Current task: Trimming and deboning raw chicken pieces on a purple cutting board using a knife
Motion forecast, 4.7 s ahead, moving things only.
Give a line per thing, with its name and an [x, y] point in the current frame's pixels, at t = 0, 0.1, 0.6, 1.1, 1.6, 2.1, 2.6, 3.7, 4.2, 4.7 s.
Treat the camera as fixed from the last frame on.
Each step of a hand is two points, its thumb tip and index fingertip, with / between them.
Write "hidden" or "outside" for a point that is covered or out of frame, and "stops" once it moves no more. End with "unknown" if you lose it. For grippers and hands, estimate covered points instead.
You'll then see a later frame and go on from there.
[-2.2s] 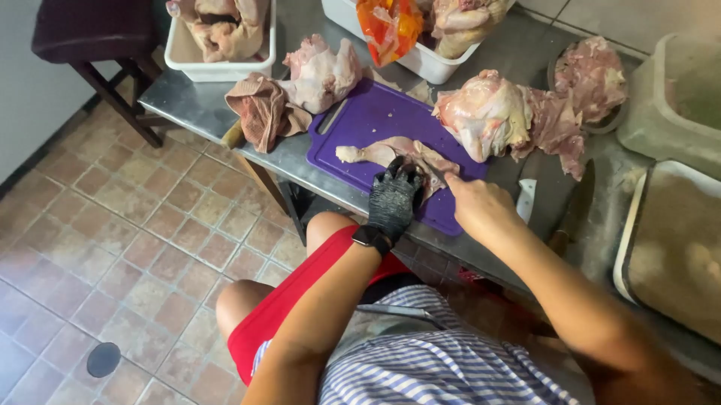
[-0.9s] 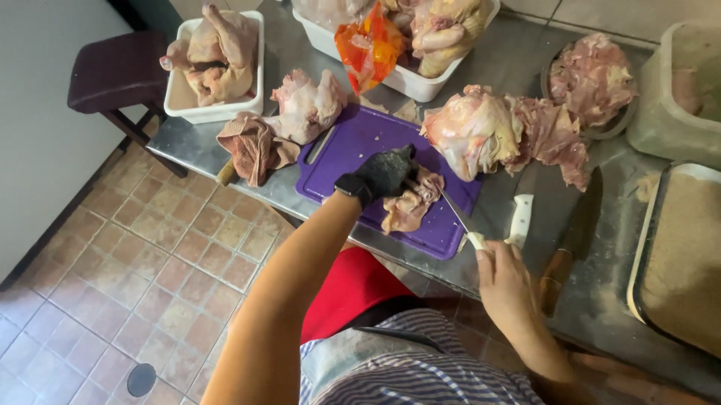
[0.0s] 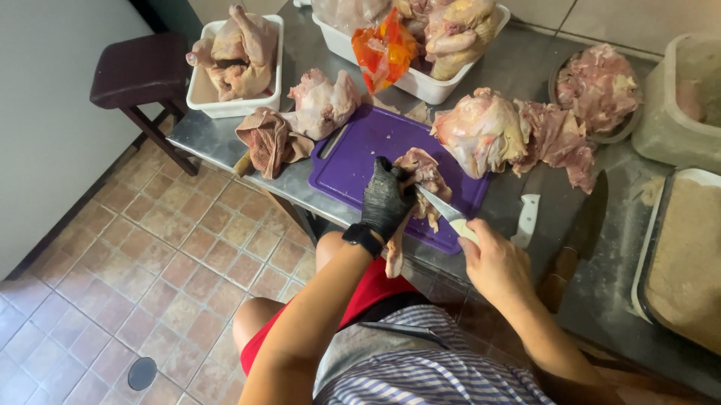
white-handled boning knife: [449, 214] [447, 213] [432, 195] [434, 161] [443, 165] [422, 172] [445, 204] [436, 206] [438, 206] [450, 214]
chicken leg with bone: [415, 197] [412, 200] [415, 215] [417, 200] [422, 188] [421, 194] [415, 184] stops
left hand: [413, 189]/[405, 171] [413, 189]/[395, 170] [427, 194]/[413, 187] [414, 186]/[409, 182] [406, 163]/[391, 162] [402, 161]/[402, 144] [396, 168]/[386, 145] [406, 210]/[408, 192] [405, 209]/[406, 188] [402, 208]/[402, 190]
right hand: [461, 242]/[468, 229] [458, 238]/[465, 228] [441, 217]/[453, 209] [441, 186]/[454, 183] [445, 191]/[461, 182] [438, 176]/[427, 167] [463, 214]/[450, 199] [464, 218]/[455, 215] [463, 220]/[446, 211] [482, 226]/[461, 216]

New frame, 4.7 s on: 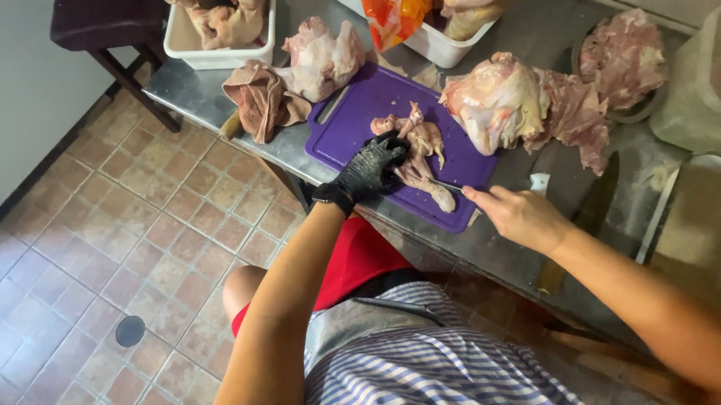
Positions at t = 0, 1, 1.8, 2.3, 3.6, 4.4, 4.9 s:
white-handled boning knife: [456, 189] [436, 194] [456, 214] [473, 218] [475, 203] [459, 185] [442, 159]
chicken leg with bone: [419, 158] [416, 152] [422, 156] [425, 159] [428, 170] [434, 168] [436, 159]
left hand: [406, 180]/[406, 161] [405, 183]/[408, 163] [408, 179]/[417, 155] [417, 170]/[410, 159] [427, 185]/[435, 167] [446, 176]/[438, 174] [438, 174]/[432, 167]
right hand: [488, 204]/[468, 192] [442, 208]/[429, 194] [469, 243]/[460, 227] [491, 255]/[481, 231] [491, 229]/[480, 213] [465, 207]/[474, 205] [450, 180]/[458, 188]

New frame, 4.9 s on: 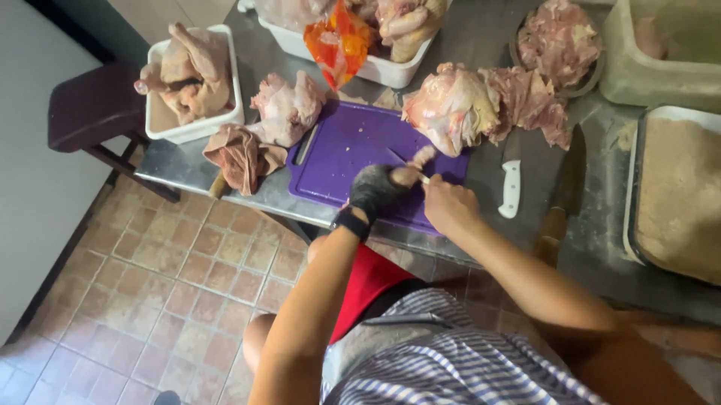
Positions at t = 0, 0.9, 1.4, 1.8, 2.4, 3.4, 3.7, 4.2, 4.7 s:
white-handled boning knife: [415, 170] [428, 176] [393, 167] [414, 182] [415, 178] [402, 211] [399, 212] [398, 194] [408, 191]
chicken leg with bone: [408, 172] [383, 146] [374, 153] [377, 161] [372, 168] [376, 177] [378, 179] stops
left hand: [412, 185]/[407, 179] [395, 143]/[382, 145] [382, 151]/[367, 150] [375, 155]/[367, 155] [380, 185]/[369, 174] [388, 221]/[375, 199] [388, 225]/[376, 203] [392, 228]/[381, 207] [399, 228]/[387, 207]
right hand: [426, 188]/[436, 193] [445, 197]/[431, 167] [412, 202]/[396, 171] [431, 208]/[417, 179] [438, 198]/[423, 179] [425, 227]/[404, 206] [420, 226]/[400, 209] [426, 207]/[408, 199] [442, 215]/[423, 197]

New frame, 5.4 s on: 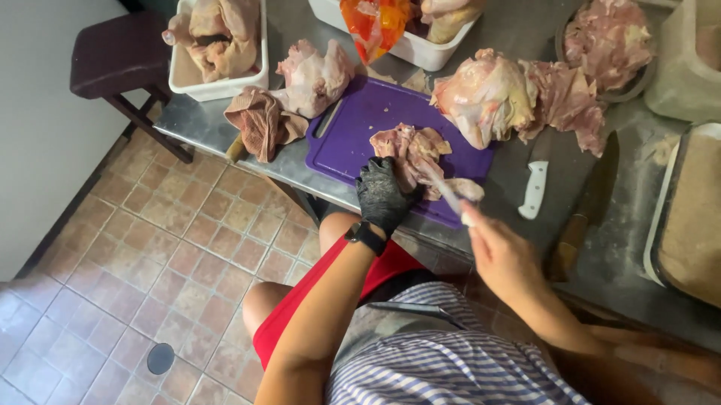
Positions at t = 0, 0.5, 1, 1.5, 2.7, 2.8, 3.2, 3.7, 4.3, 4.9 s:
white-handled boning knife: [451, 198] [427, 193] [423, 195] [435, 198] [432, 202] [435, 195] [438, 184] [421, 180] [427, 174] [434, 164]
left hand: [426, 191]/[394, 163] [415, 189]/[392, 170] [408, 185]/[394, 173] [410, 186]/[393, 144] [409, 191]/[390, 140] [410, 193]/[400, 149] [417, 185]/[399, 162] [417, 188]/[399, 166] stops
right hand: [470, 231]/[459, 204] [453, 224]/[432, 199] [449, 225]/[431, 202] [458, 232]/[441, 202] [464, 241]/[443, 211] [470, 238]/[451, 207] [461, 226]/[445, 192] [438, 209]/[422, 186] [438, 198]/[425, 177] [449, 188]/[433, 170]

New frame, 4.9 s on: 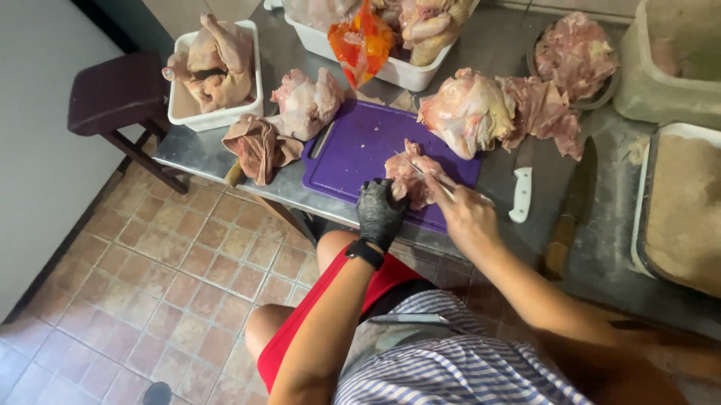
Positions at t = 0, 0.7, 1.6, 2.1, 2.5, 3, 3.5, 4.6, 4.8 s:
white-handled boning knife: [426, 175] [437, 180] [456, 194] [482, 216] [500, 205] [456, 187] [430, 179] [446, 187] [445, 195]
chicken leg with bone: [421, 174] [435, 166] [452, 175] [452, 175] [452, 181] [406, 165] [404, 172] [408, 182] [403, 188]
boneless chicken leg meat: hidden [406, 178] [351, 173] [352, 113] [346, 116] stops
left hand: [409, 197]/[394, 186] [408, 196]/[400, 192] [324, 152]/[319, 147] [351, 126]/[346, 92] [440, 183]/[444, 176] [392, 192]/[390, 192] [391, 195]/[391, 196] [402, 194]/[394, 186] [398, 203]/[394, 200]
right hand: [443, 197]/[425, 181] [449, 196]/[431, 176] [479, 231]/[459, 201] [499, 250]/[494, 218] [514, 233]/[515, 203] [470, 207]/[465, 187] [449, 203]/[434, 183] [463, 204]/[457, 190] [465, 214]/[457, 198]

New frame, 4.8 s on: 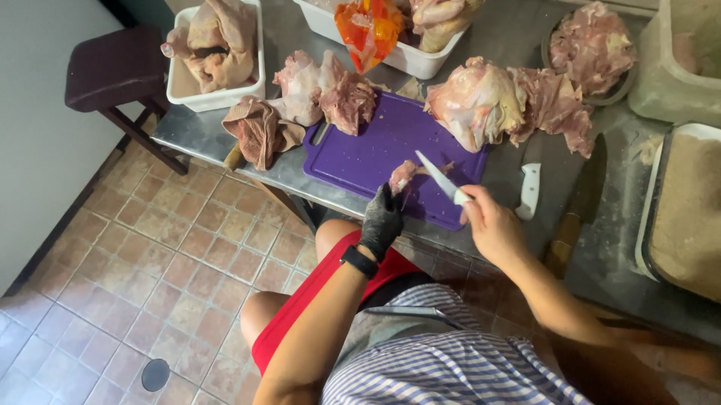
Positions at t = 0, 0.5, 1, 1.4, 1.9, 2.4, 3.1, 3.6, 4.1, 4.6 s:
white-handled boning knife: [446, 185] [433, 191] [429, 191] [450, 187] [440, 193] [429, 194] [548, 130] [614, 125] [592, 178] [494, 192]
chicken leg with bone: [404, 175] [407, 183] [402, 178] [403, 175] [398, 193] [394, 194] [400, 196] [400, 186] [403, 165] [411, 170]
left hand: [398, 190]/[394, 188] [402, 207]/[395, 193] [400, 194]/[393, 196] [399, 196]/[385, 181] [381, 205]/[379, 194] [379, 210]/[379, 194] [381, 225]/[377, 204] [387, 208]/[377, 193] [397, 183]/[400, 171] [402, 165]/[405, 161]
right hand: [466, 204]/[458, 188] [458, 218]/[442, 192] [453, 223]/[436, 195] [472, 213]/[458, 185] [462, 223]/[442, 200] [454, 216]/[436, 193] [558, 169]/[555, 140] [611, 129]/[612, 117] [599, 193]/[602, 168] [511, 225]/[511, 195]

